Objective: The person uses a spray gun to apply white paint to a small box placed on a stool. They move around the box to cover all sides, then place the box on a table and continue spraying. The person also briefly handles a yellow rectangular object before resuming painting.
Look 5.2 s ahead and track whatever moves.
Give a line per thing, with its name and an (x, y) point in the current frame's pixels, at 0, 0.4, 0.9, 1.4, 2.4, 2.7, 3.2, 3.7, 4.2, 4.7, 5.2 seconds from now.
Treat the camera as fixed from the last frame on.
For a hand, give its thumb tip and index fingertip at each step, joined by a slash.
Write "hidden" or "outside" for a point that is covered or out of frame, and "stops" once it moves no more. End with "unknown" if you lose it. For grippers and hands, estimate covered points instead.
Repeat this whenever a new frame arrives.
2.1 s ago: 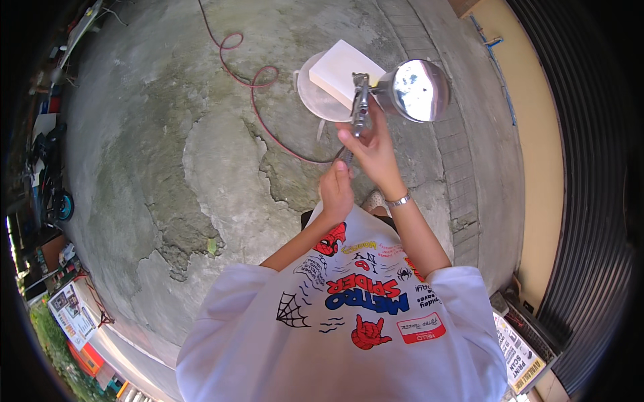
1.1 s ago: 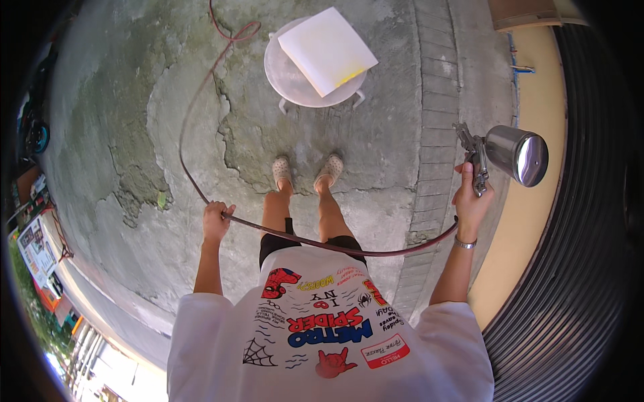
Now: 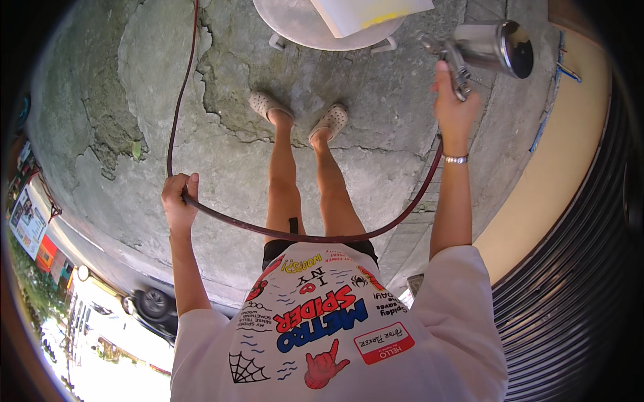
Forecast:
metal spray gun with cup: (469, 50) (418, 62) (443, 45) (490, 33) (401, 70) (415, 58) (513, 45) (456, 46) (425, 37) (525, 44) (432, 48)
red air hose: (252, 229) (244, 240) (247, 234) (256, 213) (241, 243) (241, 242) (252, 210) (238, 238) (233, 249) (240, 213) (227, 239)
left hand: (197, 172)/(189, 188) (190, 170)/(183, 188) (195, 167)/(186, 185) (203, 162)/(193, 179) (187, 162)/(182, 177) (190, 161)/(184, 176) (203, 160)/(192, 176) (188, 158)/(184, 172) (183, 158)/(181, 172) (190, 159)/(183, 173) (183, 155)/(179, 170)
right hand: (438, 63)/(436, 76) (386, 91)/(392, 98) (411, 68)/(415, 78) (460, 42)/(460, 52) (371, 102)/(375, 107) (382, 87)/(386, 93) (483, 40)/(479, 54) (423, 66)/(423, 78) (388, 65)/(391, 76) (493, 33)/(485, 47) (395, 68)/(397, 81)

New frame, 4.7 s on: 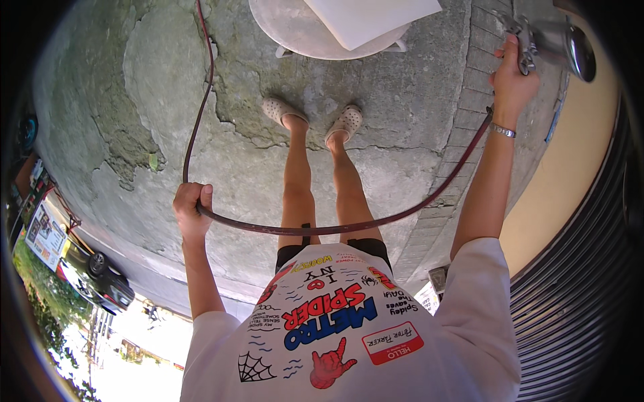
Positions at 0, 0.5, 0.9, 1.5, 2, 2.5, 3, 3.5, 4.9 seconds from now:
metal spray gun with cup: (537, 44) (443, 57) (411, 39) (529, 63) (405, 93) (508, 59) (504, 40) (409, 65) (406, 88)
red air hose: (262, 229) (251, 254) (253, 259) (265, 232) (258, 254) (272, 234) (272, 243) (257, 262) (258, 249)
left hand: (209, 182)/(202, 195) (201, 179)/(198, 192) (206, 177)/(204, 190) (212, 180)/(207, 193) (216, 174)/(210, 189) (226, 177)/(218, 192) (223, 177)/(217, 192) (207, 182)/(204, 195) (225, 180)/(216, 195)
right hand: (504, 34)/(496, 48) (405, 82)/(408, 93) (380, 76)/(391, 80) (494, 48)/(483, 56) (375, 126)/(378, 128) (474, 56)/(466, 67) (472, 44)/(466, 68) (377, 106)/(383, 105) (375, 126)/(376, 128)

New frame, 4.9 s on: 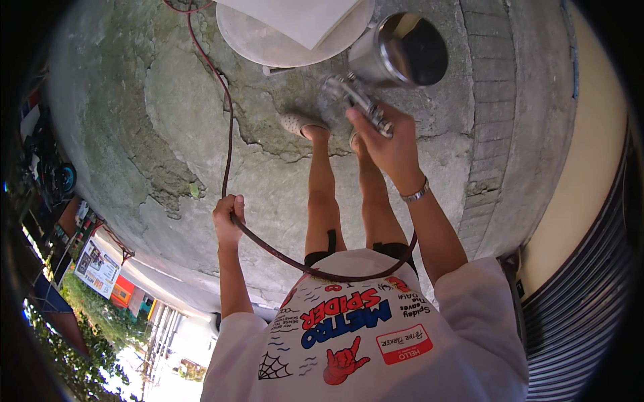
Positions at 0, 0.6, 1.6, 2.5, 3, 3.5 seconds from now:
metal spray gun with cup: (372, 66) outside hidden hidden hidden hidden
red air hose: (280, 256) (301, 231) (232, 170) (83, 185) (78, 82) (126, 7)
left hand: (241, 195)/(235, 210) (258, 198)/(251, 208) (173, 148)/(173, 138) (46, 186)/(48, 177) (56, 68)/(56, 68) (101, 5)/(102, 8)
right hand: (349, 114)/(358, 116) outside/(452, 14) unknown

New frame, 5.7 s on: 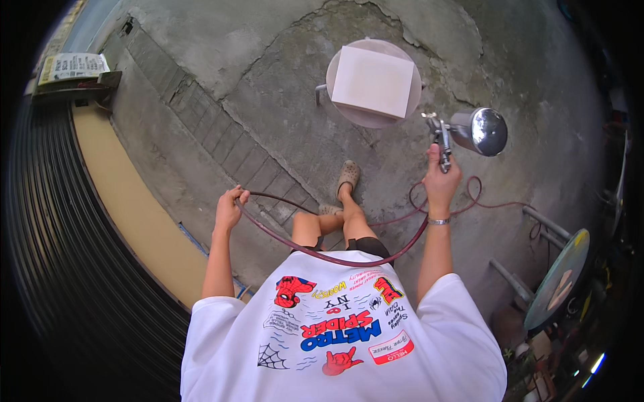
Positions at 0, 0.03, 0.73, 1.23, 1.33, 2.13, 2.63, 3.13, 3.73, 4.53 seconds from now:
metal spray gun with cup: (461, 133) (464, 138) (458, 161) (381, 128) (369, 123) (400, 126) (452, 143) (378, 105) (390, 106) (383, 132)
red air hose: (286, 242) (285, 242) (260, 181) (220, 185) (215, 185) (231, 177) (247, 172) (223, 181) (220, 178) (220, 176)
left hand: (248, 193)/(244, 197) (248, 190)/(244, 197) (255, 128)/(246, 139) (228, 125)/(224, 139) (227, 124)/(223, 138) (239, 121)/(233, 133) (251, 124)/(241, 135) (236, 121)/(231, 135) stops
right hand: (434, 145)/(431, 154) (438, 148)/(434, 158) (438, 158)/(431, 168) (355, 133)/(358, 142) (343, 130)/(346, 139) (378, 129)/(379, 139) (428, 137)/(426, 147) (357, 112)/(356, 125) (364, 112)/(366, 124) (358, 132)/(358, 141)

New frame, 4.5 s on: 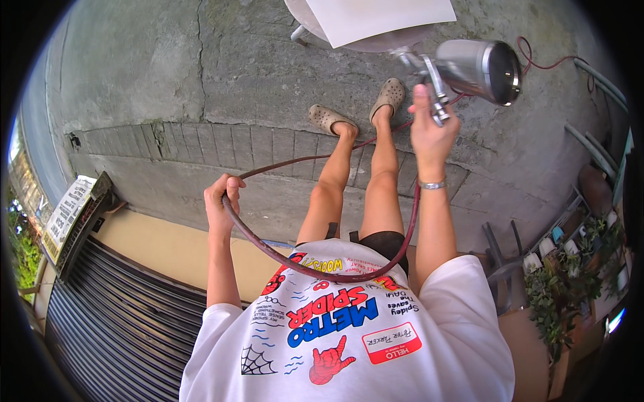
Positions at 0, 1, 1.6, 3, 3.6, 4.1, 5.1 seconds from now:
metal spray gun with cup: (451, 70) (527, 63) (427, 38) (587, 49) hidden hidden outside
red air hose: (270, 252) (285, 232) (268, 254) (403, 211) (452, 179) (498, 156) (509, 179)
left hand: (235, 175)/(240, 187) (251, 174)/(249, 184) (234, 177)/(240, 189) (344, 146)/(334, 162) (381, 127)/(373, 143) (427, 126)/(421, 143) (434, 141)/(429, 158)
right hand: (415, 88)/(415, 96) (496, 61)/(492, 70) (395, 66)/(399, 77) (572, 56)/(557, 57) (546, 19)/(542, 26) unknown

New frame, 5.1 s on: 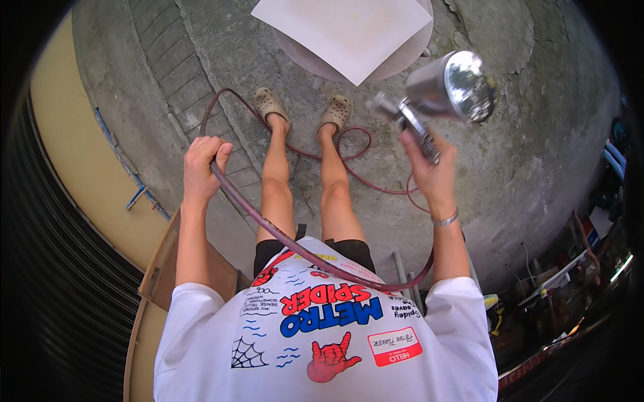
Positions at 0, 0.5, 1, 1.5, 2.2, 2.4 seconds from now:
metal spray gun with cup: (427, 100) (530, 58) (460, 90) (400, 128) (527, 62) (488, 69)
red air hose: (270, 228) (272, 209) (268, 225) (267, 230) (263, 211) (260, 220)
left hand: (234, 142)/(221, 152) (231, 144)/(220, 152) (236, 144)/(223, 154) (238, 145)/(225, 154) (225, 150)/(212, 159) (222, 150)/(210, 160)
right hand: (400, 136)/(410, 139) (495, 52)/(486, 62) (427, 110)/(431, 115) (380, 163)/(390, 156) (492, 53)/(481, 61) (460, 78)/(458, 87)

